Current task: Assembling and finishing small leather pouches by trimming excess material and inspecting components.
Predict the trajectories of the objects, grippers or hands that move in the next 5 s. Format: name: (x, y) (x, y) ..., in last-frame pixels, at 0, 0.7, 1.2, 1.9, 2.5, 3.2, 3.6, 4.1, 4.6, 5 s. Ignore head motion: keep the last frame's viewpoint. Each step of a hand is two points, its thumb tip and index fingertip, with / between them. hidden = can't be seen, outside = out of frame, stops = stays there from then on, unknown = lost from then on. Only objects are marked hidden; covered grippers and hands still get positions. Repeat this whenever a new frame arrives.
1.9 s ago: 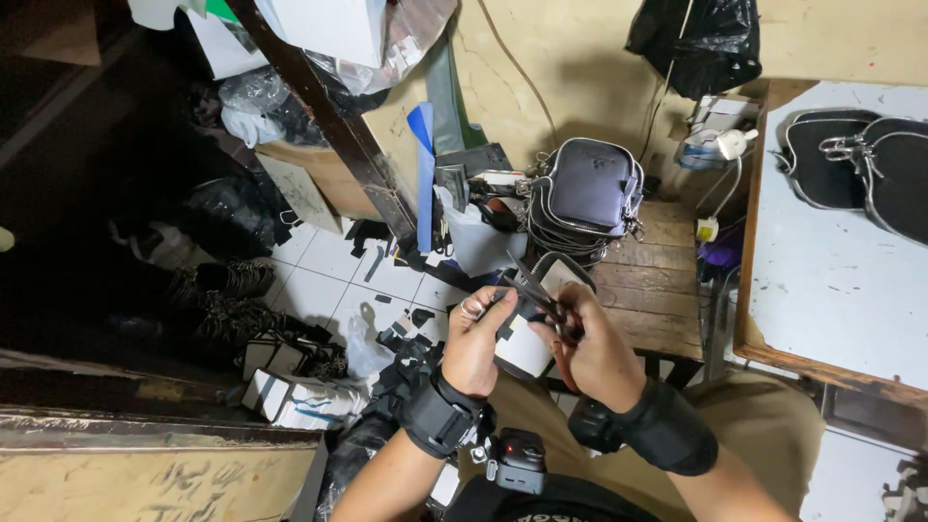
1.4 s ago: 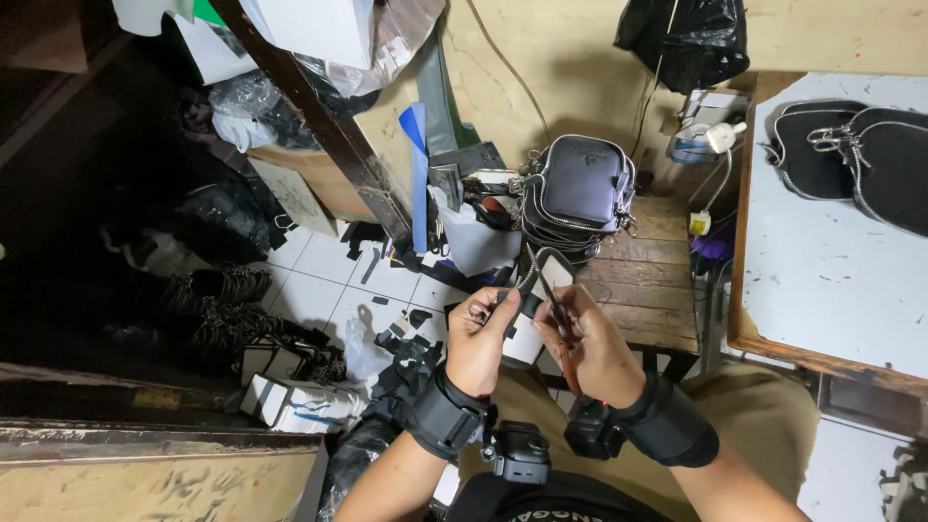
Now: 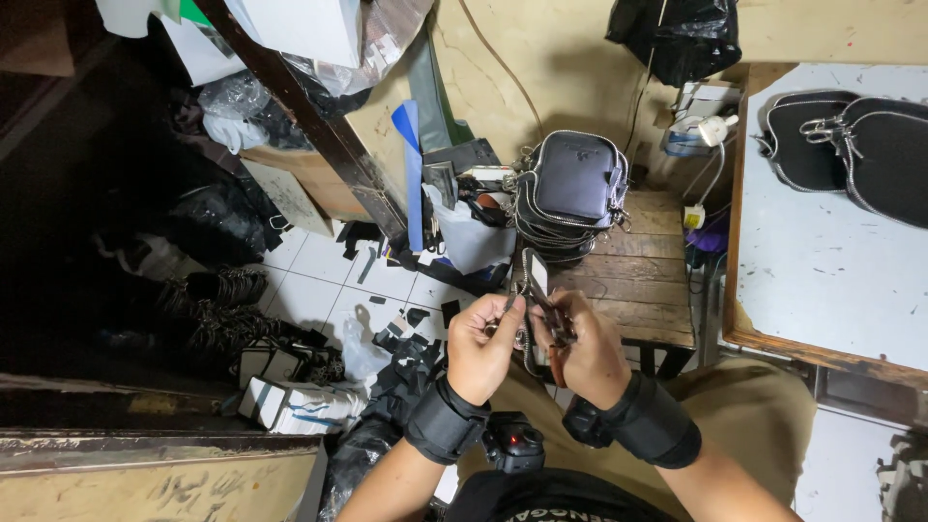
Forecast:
black leather pouch panel with white backing: (532, 302) (529, 301) (528, 305) (499, 297) stops
large scissors with red handles: (552, 322) (557, 322) (568, 312) (568, 326) (546, 352) (564, 332) (553, 352) (547, 348) (564, 359) (552, 347)
left hand: (519, 301)/(524, 320) (518, 304)/(521, 322) (510, 302)/(516, 320) (475, 291)/(482, 307) stops
right hand: (527, 321)/(540, 314) (533, 326)/(544, 318) (544, 320)/(550, 312) (553, 357)/(563, 344) (545, 376)/(545, 381) (570, 355)/(555, 361) (557, 373)/(552, 384) (553, 371)/(547, 382) (548, 385)/(570, 378) (534, 373)/(561, 359)

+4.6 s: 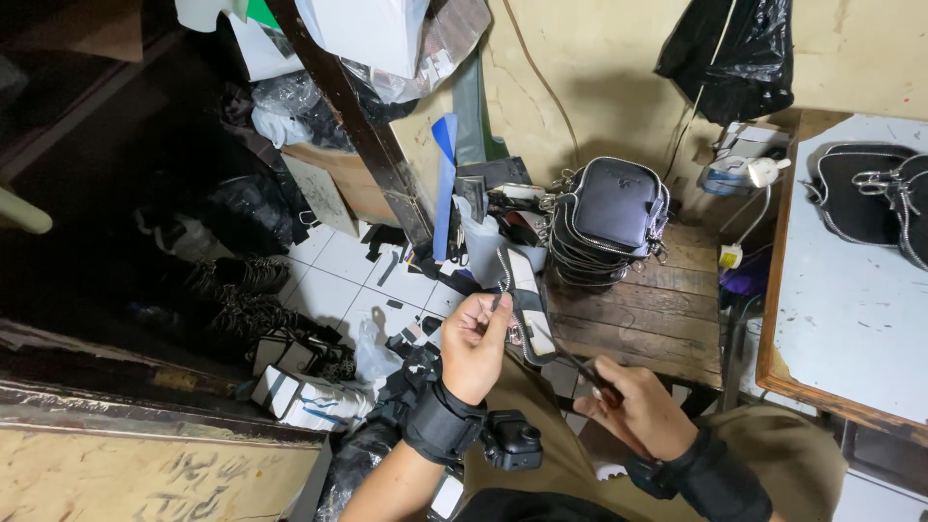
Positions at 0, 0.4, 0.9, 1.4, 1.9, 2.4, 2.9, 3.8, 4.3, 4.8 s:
black leather pouch panel with white backing: (529, 304) (532, 307) (534, 308) (530, 305) (533, 309) (557, 326) (565, 325) (554, 324) (563, 331) (562, 339)
large scissors with red handles: (592, 377) (580, 363) (578, 357) (576, 359) (574, 357) (616, 320) (606, 305) (630, 291) (606, 314) (654, 298)
left hand: (504, 299)/(510, 317) (508, 299)/(513, 321) (511, 300)/(515, 325) (503, 297)/(510, 315) (508, 301)/(512, 320) (536, 321)/(538, 337) (548, 316)/(545, 326) (539, 316)/(535, 327) (552, 326)/(544, 336) (535, 323)/(534, 337)
right hand: (572, 401)/(596, 396) (560, 388)/(588, 377) (560, 383)/(578, 361) (560, 386)/(580, 365) (554, 383)/(570, 351) (571, 331)/(591, 310) (575, 314)/(585, 308) (581, 311)/(597, 299) (574, 324)/(581, 315) (597, 312)/(617, 300)

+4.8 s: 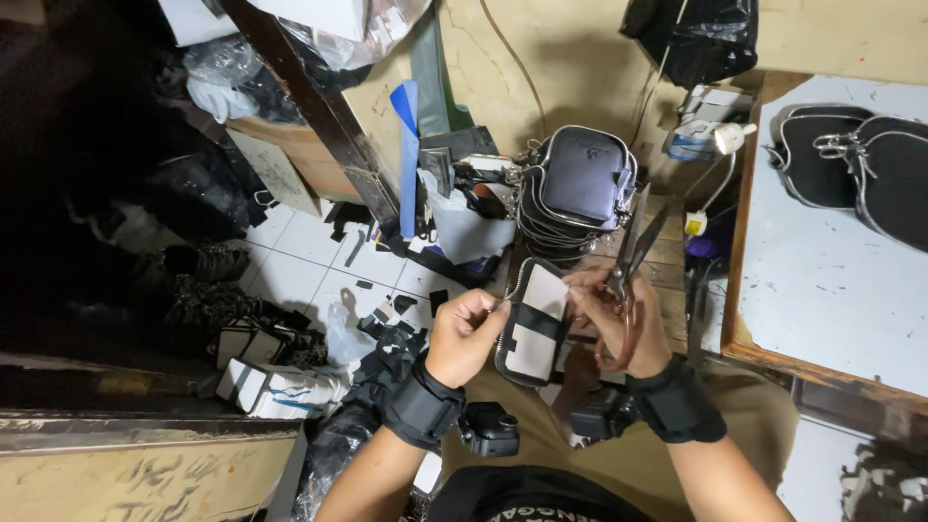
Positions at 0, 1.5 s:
black leather pouch panel with white backing: (534, 322) (528, 295)
large scissors with red handles: (625, 276) (576, 308)
left hand: (506, 306)/(505, 321) (493, 300)/(498, 291)
right hand: (568, 292)/(588, 279) (560, 336)/(584, 303)

